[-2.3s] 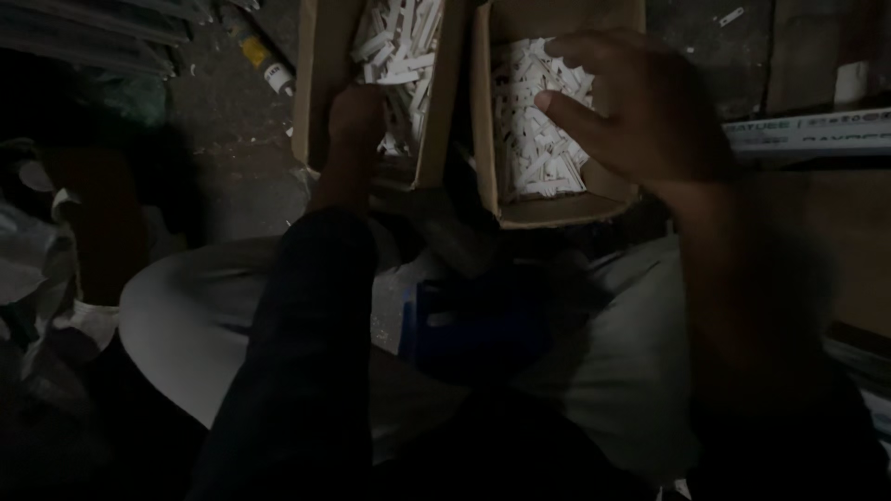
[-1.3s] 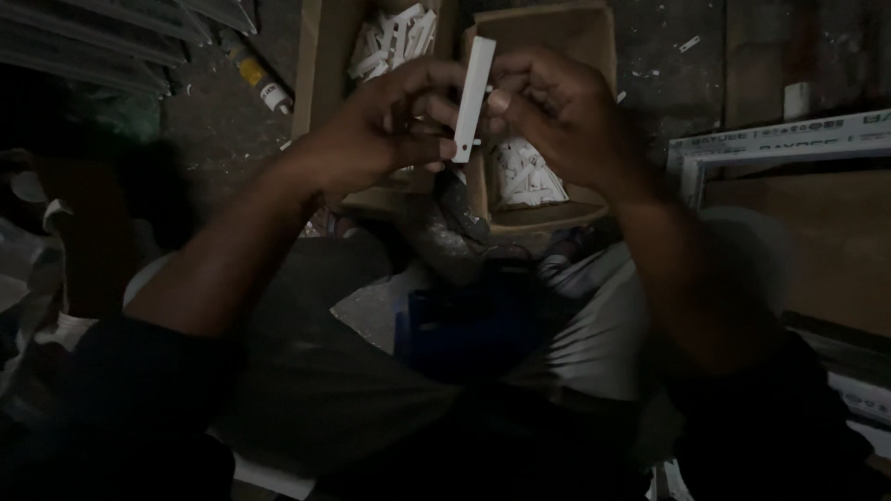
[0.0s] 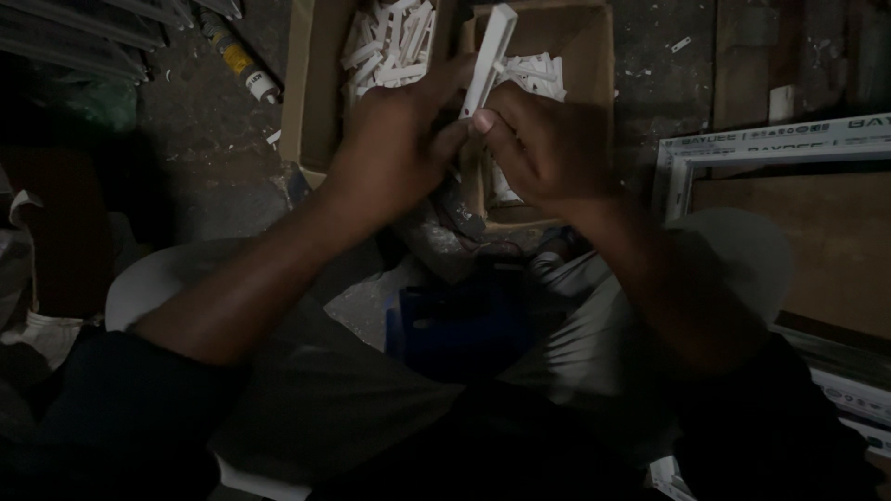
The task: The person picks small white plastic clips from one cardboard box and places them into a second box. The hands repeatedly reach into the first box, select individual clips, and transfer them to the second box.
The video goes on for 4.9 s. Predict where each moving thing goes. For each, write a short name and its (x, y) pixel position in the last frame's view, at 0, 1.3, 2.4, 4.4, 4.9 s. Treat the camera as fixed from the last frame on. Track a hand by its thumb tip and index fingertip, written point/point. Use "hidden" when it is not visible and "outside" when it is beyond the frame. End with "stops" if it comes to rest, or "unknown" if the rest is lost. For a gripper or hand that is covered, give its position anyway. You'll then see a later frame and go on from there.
white plastic clip: (489, 61) (459, 92) (471, 107) (469, 123) hidden
left hand: (478, 125)/(486, 45) (449, 87)/(451, 48) (453, 80)/(459, 52) (441, 123)/(447, 104) (387, 96)/(379, 66)
right hand: (479, 115)/(483, 121) (473, 139)/(495, 147) (485, 113)/(479, 96) (537, 102)/(547, 45) (565, 91)/(587, 49)

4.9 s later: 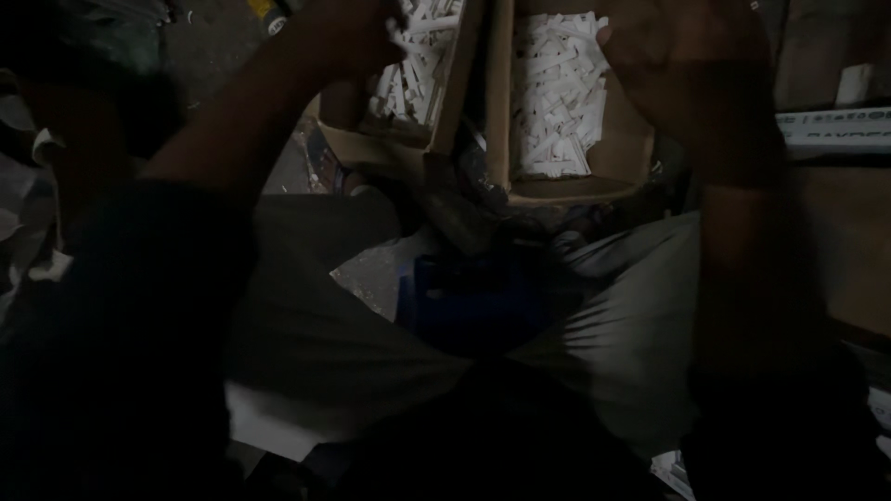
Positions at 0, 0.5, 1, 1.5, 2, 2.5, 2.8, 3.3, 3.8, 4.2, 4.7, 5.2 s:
white plastic clip: hidden hidden hidden (495, 28) (510, 10) (436, 2) (503, 44) hidden hidden hidden hidden hidden
left hand: (412, 48)/(405, 13) (408, 66)/(407, 40) unknown
right hand: (614, 48)/outside (595, 37)/outside (556, 64)/(562, 19) (509, 91)/(513, 80) (514, 80)/(516, 91) (593, 68)/(605, 59) (556, 61)/outside (581, 55)/(591, 3) (571, 67)/(578, 26) (549, 92)/(545, 56) (551, 99)/(547, 58) (552, 61)/(552, 31)

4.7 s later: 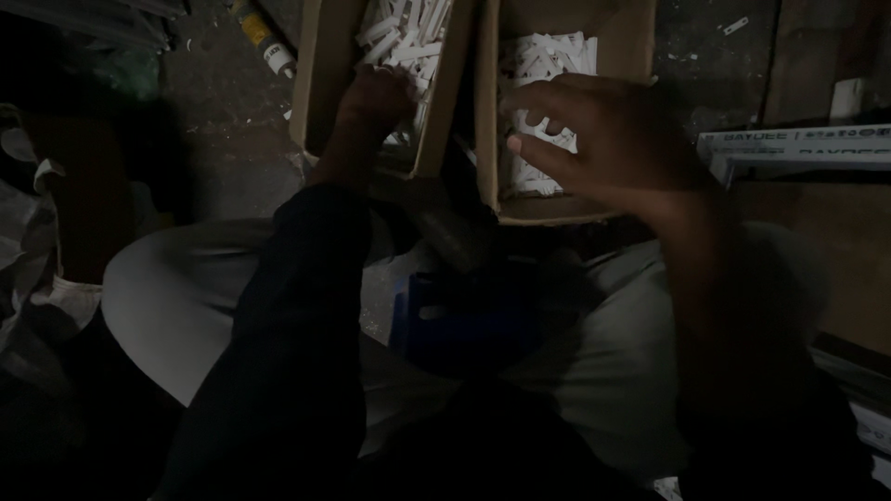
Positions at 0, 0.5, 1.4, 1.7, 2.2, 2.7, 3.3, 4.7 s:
white plastic clip: hidden hidden (442, 90) (442, 88) (449, 94) (467, 58) (484, 57) (505, 62)
left hand: (397, 103)/(399, 83) outside (402, 57)/(419, 9) (400, 60)/(410, 15) (415, 63)/(434, 17) (468, 168)/(455, 10) (462, 138)/(469, 84) (458, 113)/(470, 62)
right hand: (516, 146)/(513, 106) (514, 114)/(514, 82) (482, 121)/(469, 135) (485, 114)/(469, 126) (491, 129)/(490, 145) (486, 110)/(487, 126) (475, 123)/(484, 120) (564, 36)/(561, 4)

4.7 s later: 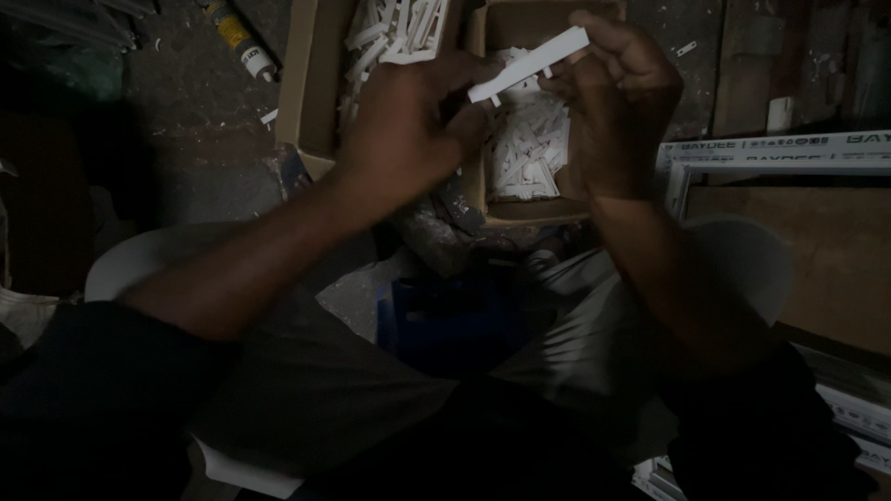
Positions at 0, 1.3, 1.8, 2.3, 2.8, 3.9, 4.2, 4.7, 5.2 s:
white plastic clip: (529, 65) (524, 51) (515, 71) (506, 89) (515, 68) (515, 36) (524, 41) (514, 31) (511, 33)
left hand: (486, 110)/(500, 64) (510, 119)/(492, 55) (506, 60)/(509, 25) (505, 63)/(504, 51) (512, 60)/(502, 29) (469, 37)/(480, 11) (481, 50)/(501, 14) (466, 39)/(469, 16) (478, 33)/(482, 3)
right hand: (580, 45)/(577, 17) (554, 50)/(549, 42) (530, 70)/(542, 22) (525, 82)/(535, 57) (537, 65)/(547, 32) (553, 54)/(559, 30) (556, 58)/(572, 27) (545, 65)/(563, 26) (524, 71)/(528, 40)

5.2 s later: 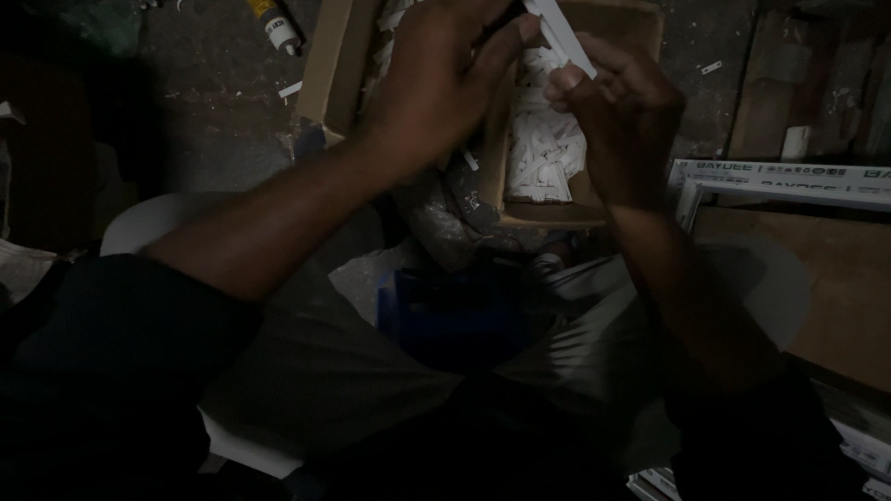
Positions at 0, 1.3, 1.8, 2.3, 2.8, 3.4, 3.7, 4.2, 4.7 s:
white plastic clip: (561, 33) (564, 92) (586, 105) (541, 107) hidden hidden hidden hidden hidden
left hand: (530, 30)/outside (541, 87)/(560, 54) (529, 116)/(550, 102) (507, 106)/(516, 68) (413, 70)/(414, 35) (421, 73)/(417, 61) (408, 20)/outside (513, 121)/(542, 84) (504, 120)/(520, 69)
right hand: (569, 75)/(574, 42) (591, 85)/(575, 67) (635, 62)/(615, 55) (593, 84)/(602, 49) (610, 99)/(645, 51) (596, 99)/(621, 56) (595, 99)/(618, 54) (563, 91)/(556, 58) (544, 87)/(546, 64)

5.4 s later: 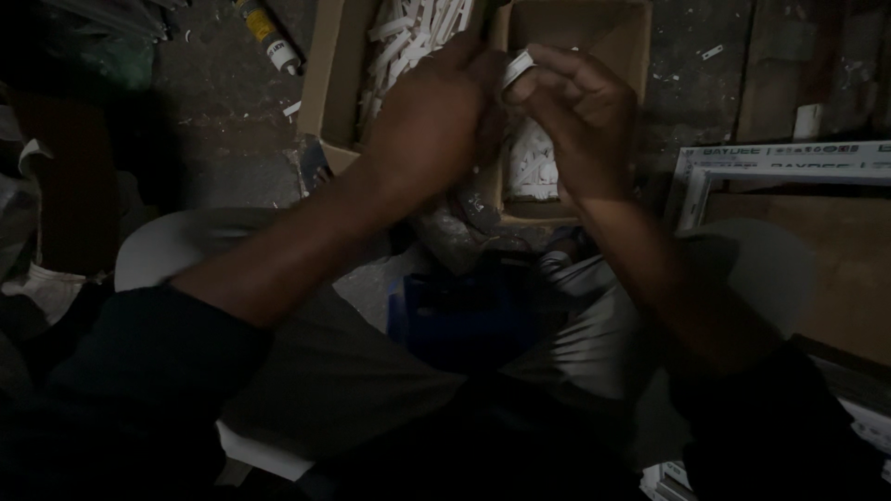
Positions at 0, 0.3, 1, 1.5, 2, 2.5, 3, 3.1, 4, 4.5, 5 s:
white plastic clip: (517, 68) (515, 80) (493, 69) (486, 80) hidden hidden hidden hidden hidden hidden hidden
left hand: (495, 115)/(502, 64) (496, 117)/(505, 66) (480, 57)/(494, 34) (481, 73)/(491, 45) (469, 79)/(466, 41) (439, 105)/(439, 86) (416, 68)/(414, 41) (413, 42)/(411, 17) (485, 80)/(504, 24) (486, 87)/(490, 23) (482, 91)/(485, 33)
right hand: (529, 85)/(530, 50) (526, 84)/(531, 53) (569, 49)/(562, 30) (641, 37)/(646, 20) (593, 89)/(619, 52) (577, 101)/(596, 63) (561, 103)/(578, 63) (554, 103)/(564, 64) (486, 125)/(490, 103) (495, 123)/(501, 124) (522, 113)/(518, 123)

